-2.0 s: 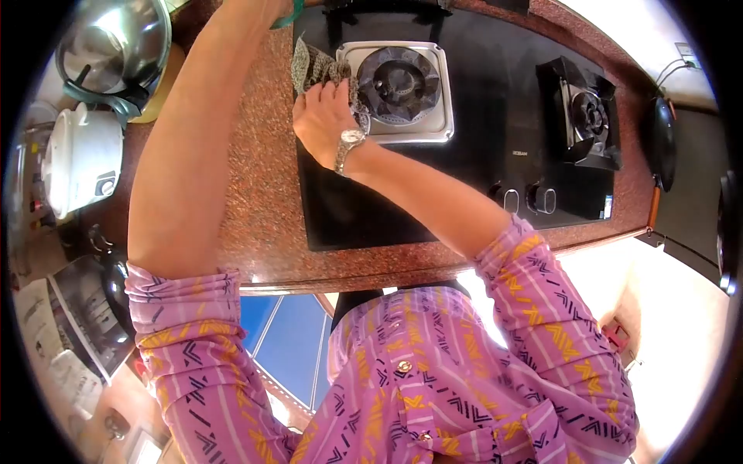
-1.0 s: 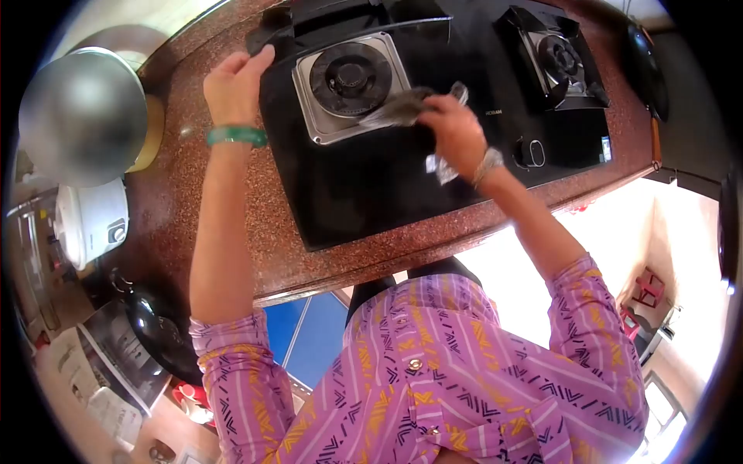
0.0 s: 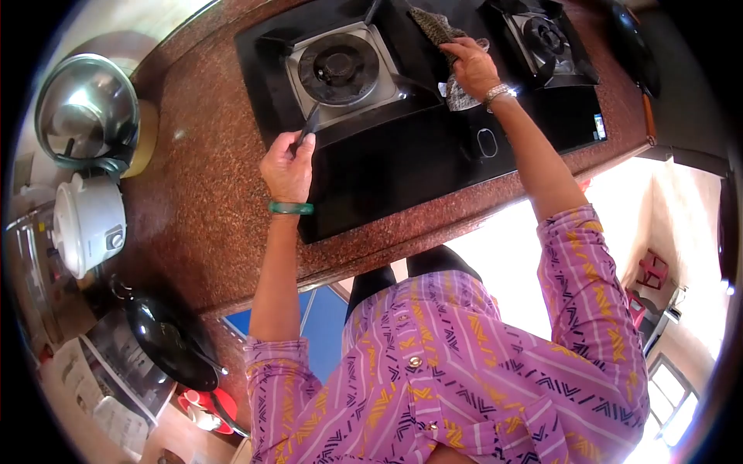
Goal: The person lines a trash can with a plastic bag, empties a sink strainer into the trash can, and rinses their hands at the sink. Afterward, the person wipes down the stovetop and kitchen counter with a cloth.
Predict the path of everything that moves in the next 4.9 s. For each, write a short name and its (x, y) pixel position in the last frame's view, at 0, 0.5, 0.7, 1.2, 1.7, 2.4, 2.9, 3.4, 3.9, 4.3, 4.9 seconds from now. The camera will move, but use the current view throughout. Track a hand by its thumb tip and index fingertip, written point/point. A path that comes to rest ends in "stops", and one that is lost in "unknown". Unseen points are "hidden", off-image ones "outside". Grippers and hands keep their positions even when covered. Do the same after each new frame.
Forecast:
grey patterned cloth: (450, 52) (448, 44) (433, 12) (455, 32) (450, 56) (605, 108) (592, 96) (577, 65) (557, 28) (549, 25) (511, 5)
black square burner grate: (541, 43) (541, 43) (541, 43) (541, 43) (541, 43) (541, 43) (542, 47) outside outside outside outside
left hand: (310, 135)/(306, 135) (309, 142)/(304, 142) (307, 141)/(301, 140) (305, 149)/(299, 148) (303, 149)/(294, 146) (549, 80)/(537, 67) (558, 69)/(551, 62) outside outside outside outside
right hand: (459, 59)/(443, 44) (451, 52)/(434, 28) (445, 31)/(436, 12) (463, 61)/(454, 49) (443, 34)/(431, 18) (617, 107)/(612, 92) (592, 100)/(598, 88) (579, 64)/(574, 56) (559, 28)/(550, 20) (549, 17)/(541, 16) (533, 12)/(522, 15)

